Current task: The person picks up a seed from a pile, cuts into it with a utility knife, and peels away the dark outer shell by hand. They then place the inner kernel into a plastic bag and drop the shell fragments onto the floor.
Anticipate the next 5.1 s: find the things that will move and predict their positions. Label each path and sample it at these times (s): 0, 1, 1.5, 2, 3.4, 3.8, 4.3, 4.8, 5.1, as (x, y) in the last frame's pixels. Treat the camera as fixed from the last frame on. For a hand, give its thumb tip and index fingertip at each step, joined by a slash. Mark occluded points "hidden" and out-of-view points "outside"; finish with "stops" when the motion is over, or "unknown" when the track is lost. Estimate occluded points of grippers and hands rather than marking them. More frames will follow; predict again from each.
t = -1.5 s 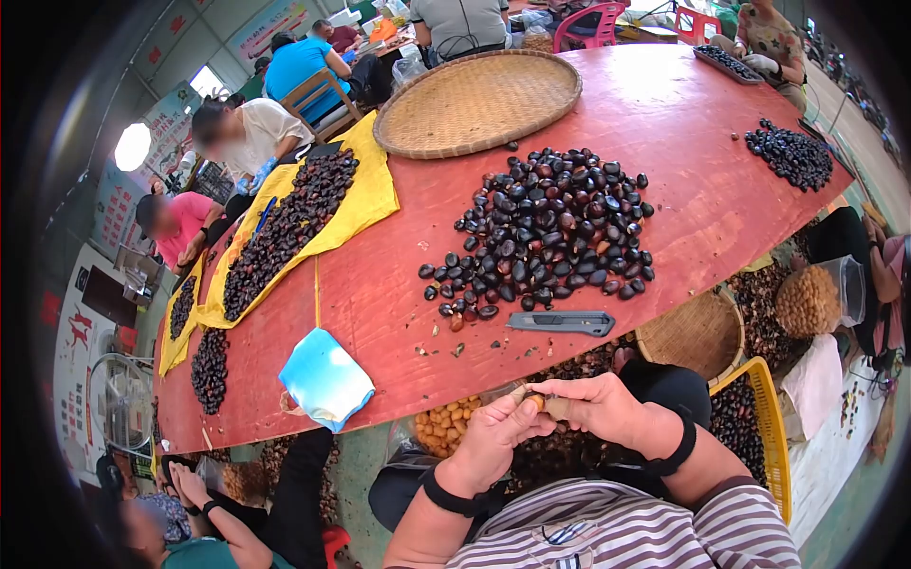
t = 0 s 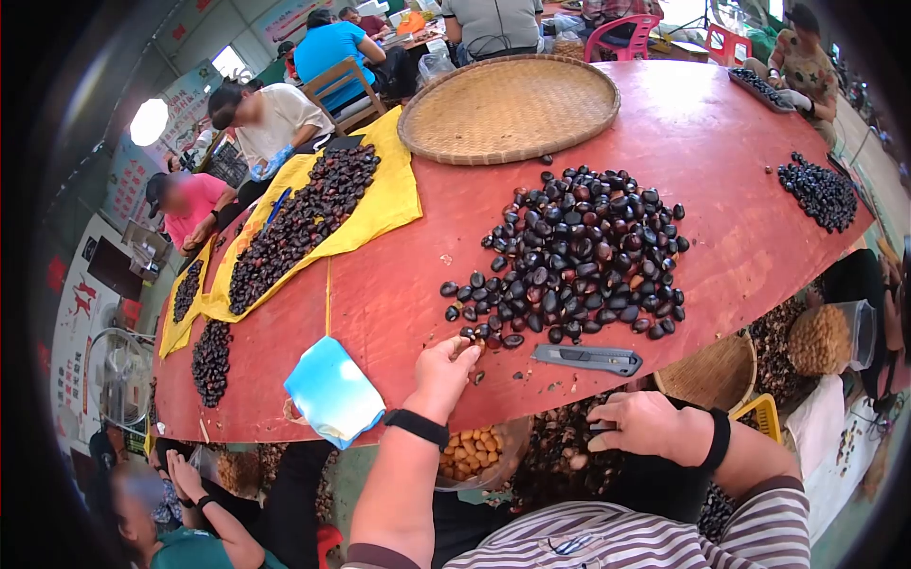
gray utility knife: (588, 358) (530, 379) (506, 376) (502, 372) (557, 372) stops
small wooden-handled peeling tool: (604, 425) (547, 393) (564, 382) (561, 377) (544, 429) stops
dark seed with orange kernel: (474, 343) (461, 368) (466, 367) (465, 364) (511, 431) (514, 439) (524, 437) (523, 431) (520, 430)
left hand: (477, 351)/(470, 341) (477, 379)/(473, 363) (472, 375)/(469, 361) (473, 373)/(471, 363) (518, 426)/(525, 400) (522, 435)/(528, 410) (529, 436)/(536, 410) (525, 433)/(534, 409) (522, 432)/(529, 406)
right hand: (600, 439)/(601, 424) (549, 401)/(537, 368) (529, 398)/(511, 364) (536, 391)/(512, 362) (541, 443)/(524, 403) (539, 444)/(522, 411) stops

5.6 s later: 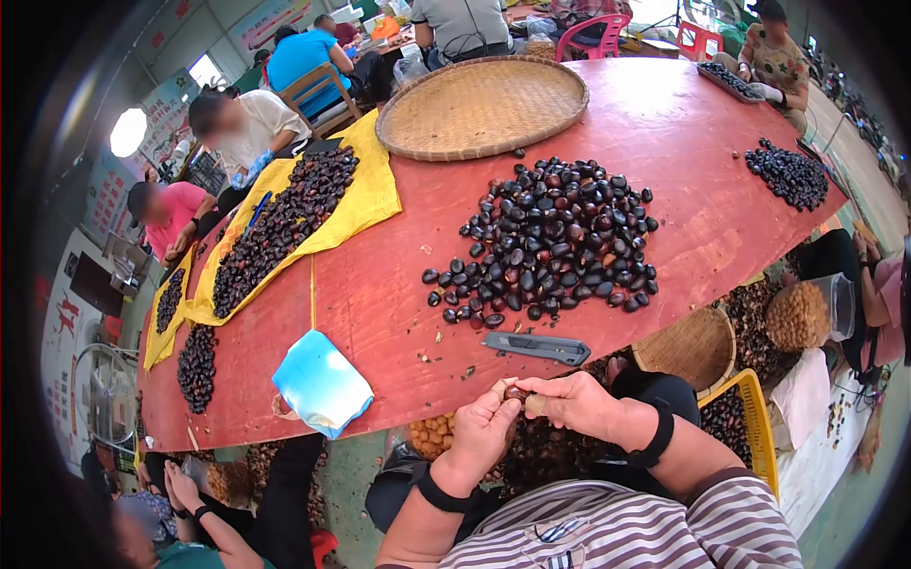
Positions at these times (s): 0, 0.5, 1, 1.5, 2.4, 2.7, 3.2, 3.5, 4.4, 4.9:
small wooden-handled peeling tool: (535, 398) hidden hidden hidden (570, 398) (566, 401) hidden hidden (584, 369) (558, 401)
dark seed with orange kernel: (514, 394) (519, 395) (530, 408) (530, 412) (529, 397) (539, 396) (537, 400) (536, 393) (533, 372) (532, 393)
left hand: (516, 404)/(519, 381) (527, 394)/(538, 390) (530, 416)/(543, 405) (535, 425)/(543, 405) (524, 409)/(528, 386) (534, 410)/(533, 383) (540, 413)/(537, 392) (541, 404)/(538, 386) (539, 383)/(544, 362) (534, 406)/(532, 380)
right hand: (530, 405)/(516, 387) (532, 402)/(519, 388) (544, 419)/(526, 405) (544, 419)/(528, 406) (573, 410)/(569, 387) (562, 411)/(550, 381) (552, 420)/(536, 388) (551, 411)/(541, 382) (577, 364)/(566, 343) (552, 413)/(534, 378)

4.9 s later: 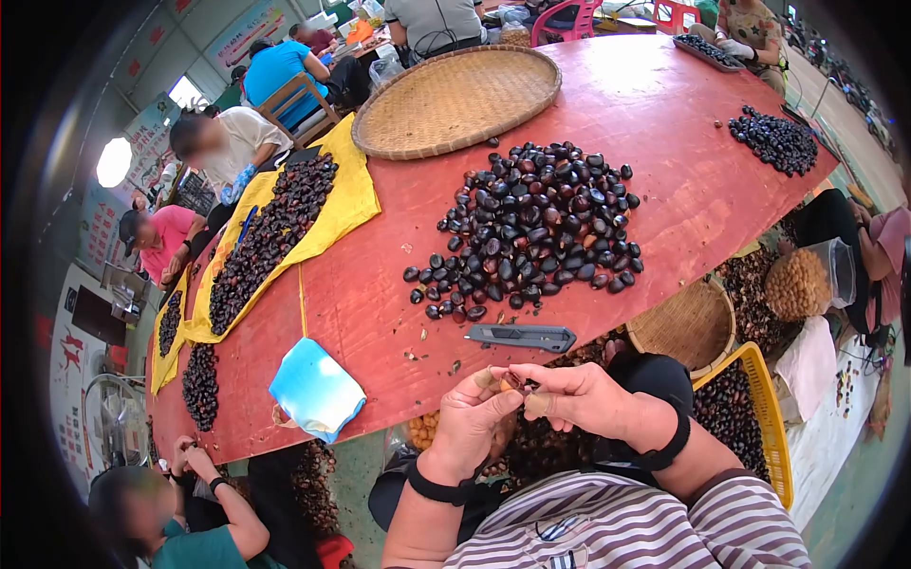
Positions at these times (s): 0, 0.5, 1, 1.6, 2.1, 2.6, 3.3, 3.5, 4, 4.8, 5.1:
small wooden-handled peeling tool: (538, 391) (539, 397) (540, 403) (543, 402) (543, 393) (542, 385) (544, 407) (547, 408) (548, 408) (577, 430) (581, 440)
dark seed with orange kernel: (511, 384) (511, 391) (516, 402) (521, 405) (532, 422) (510, 401) (516, 407) (520, 407) (525, 408) (531, 425) (535, 436)
left hand: (514, 397)/(510, 371) (517, 402)/(512, 380) (519, 417)/(527, 393) (522, 416)/(532, 397) (530, 430)/(537, 409) (511, 411)/(516, 386) (519, 420)/(519, 392) (521, 420)/(519, 391) (523, 421)/(521, 392) (528, 437)/(531, 410) (527, 447)/(536, 418)
right hand: (532, 404)/(512, 369) (530, 402)/(511, 373) (539, 416)/(518, 393) (540, 413)/(520, 394) (541, 406)/(525, 393) (543, 393)/(533, 382) (543, 418)/(522, 390) (545, 418)/(526, 394) (543, 419)/(524, 396) (546, 422)/(527, 416) (553, 432)/(529, 425)

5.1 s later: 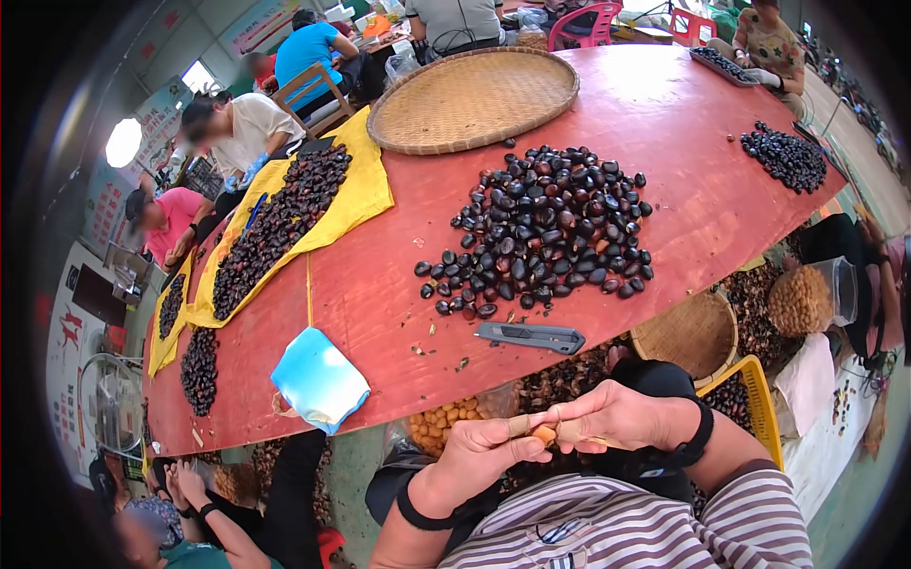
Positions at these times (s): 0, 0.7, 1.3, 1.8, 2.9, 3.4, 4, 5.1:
small wooden-handled peeling tool: (589, 440) (605, 465) (579, 430) (557, 411) (583, 426) (555, 405) hidden hidden
dark seed with orange kernel: (544, 434) (554, 470) (535, 415) (529, 402) (531, 400) stops
left hand: (536, 444)/(546, 417) (543, 484)/(560, 451) (523, 423)/(528, 397) (517, 409)/(522, 389) (518, 405)/(529, 391) (520, 401)/(528, 386) (527, 407)/(532, 386) (526, 395)/(543, 382)
right hand: (562, 431)/(539, 423) (576, 460)/(545, 452) (554, 415)/(528, 401) (546, 422)/(528, 389) (554, 402)/(534, 390) (541, 415)/(524, 387) (543, 404)/(527, 379) (550, 405)/(540, 377)

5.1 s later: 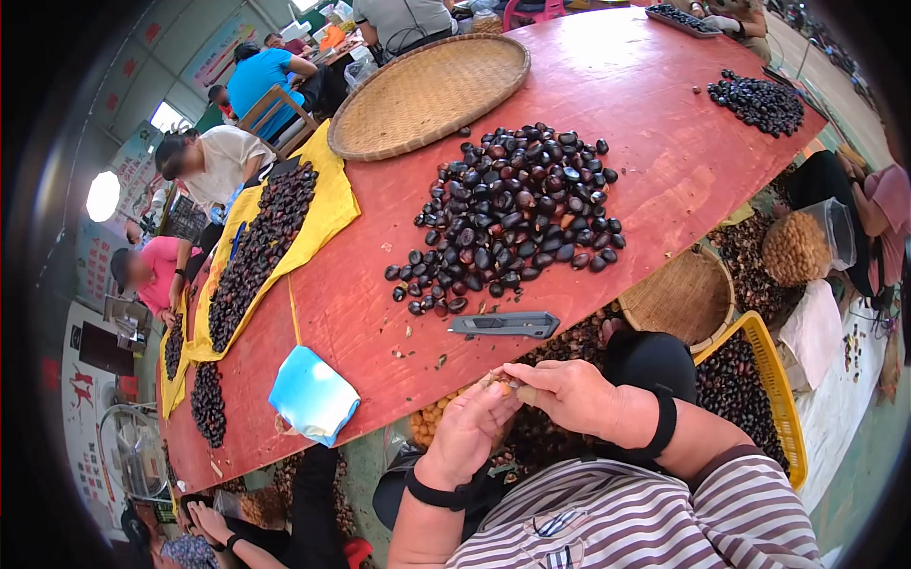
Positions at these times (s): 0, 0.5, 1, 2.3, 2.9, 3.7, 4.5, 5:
gray utility knife: (505, 324) (505, 324) (505, 324) (511, 329) (492, 343) (472, 346) (486, 322) (506, 323)
small wooden-handled peeling tool: hidden hidden hidden (527, 333) (517, 348) (531, 317) (505, 342) (553, 379)
dark seed with orange kernel: (505, 387) (509, 397) (525, 407) hidden hidden hidden hidden hidden
dark glossy seed: (455, 304) (455, 304) (455, 304) (454, 304) (452, 350) (441, 355) (440, 359) (521, 377)
left hand: (495, 387)/(514, 371) (506, 405)/(518, 387) (527, 423)/(537, 397) (457, 315)/(445, 300) (458, 362)/(450, 344) (461, 362)/(454, 347) (451, 371)/(444, 351) (527, 393)/(526, 361)
right hand: (523, 395)/(508, 367) (534, 402)/(516, 385) (545, 408)/(524, 391) (530, 343)/(532, 330) (526, 350)/(497, 324) (511, 347)/(475, 330) (501, 360)/(485, 318) (557, 397)/(529, 357)

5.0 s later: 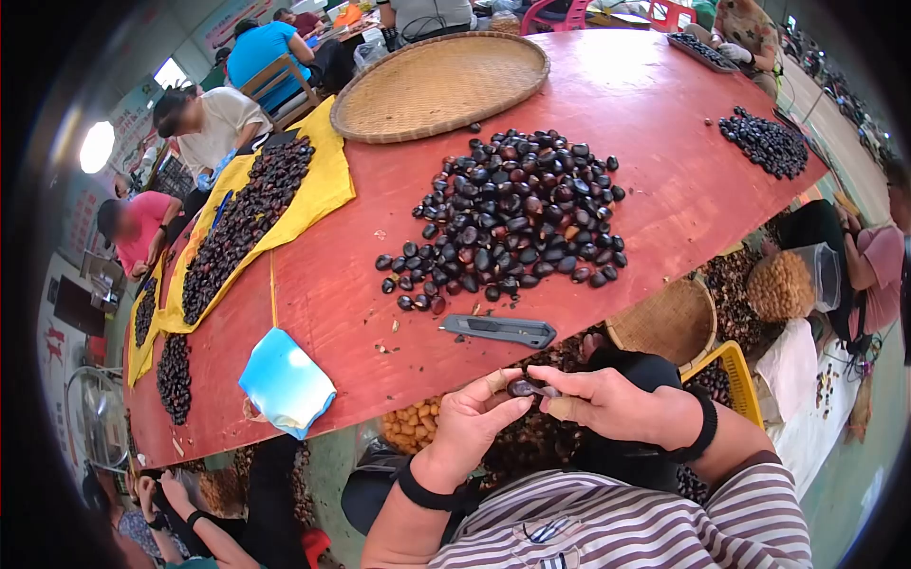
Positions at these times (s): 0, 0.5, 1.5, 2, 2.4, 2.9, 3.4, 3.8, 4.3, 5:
small wooden-handled peeling tool: (552, 393) (559, 414) (567, 430) (571, 437) (569, 434) (567, 430) (565, 428) (563, 426) (561, 423) (576, 437)
dark glossy seed: (522, 388) (540, 408) (529, 411) (530, 414) (527, 406) (530, 410) (533, 400) (530, 407) (528, 401) (536, 426)
left hand: (524, 404)/(525, 371) (530, 421)/(531, 392) (523, 421)/(523, 397) (522, 422)/(523, 400) (521, 416)/(521, 395) (524, 420)/(521, 394) (518, 403)/(523, 385) (526, 410)/(531, 394) (524, 407)/(528, 388) (534, 428)/(542, 418)
right hand: (554, 411)/(530, 367) (555, 428)/(531, 394) (540, 421)/(519, 395) (546, 428)/(522, 404) (533, 417)/(517, 393) (541, 414)/(520, 401) (534, 412)/(524, 390) (535, 415)/(519, 394) (536, 409)/(518, 394) (546, 428)/(529, 416)

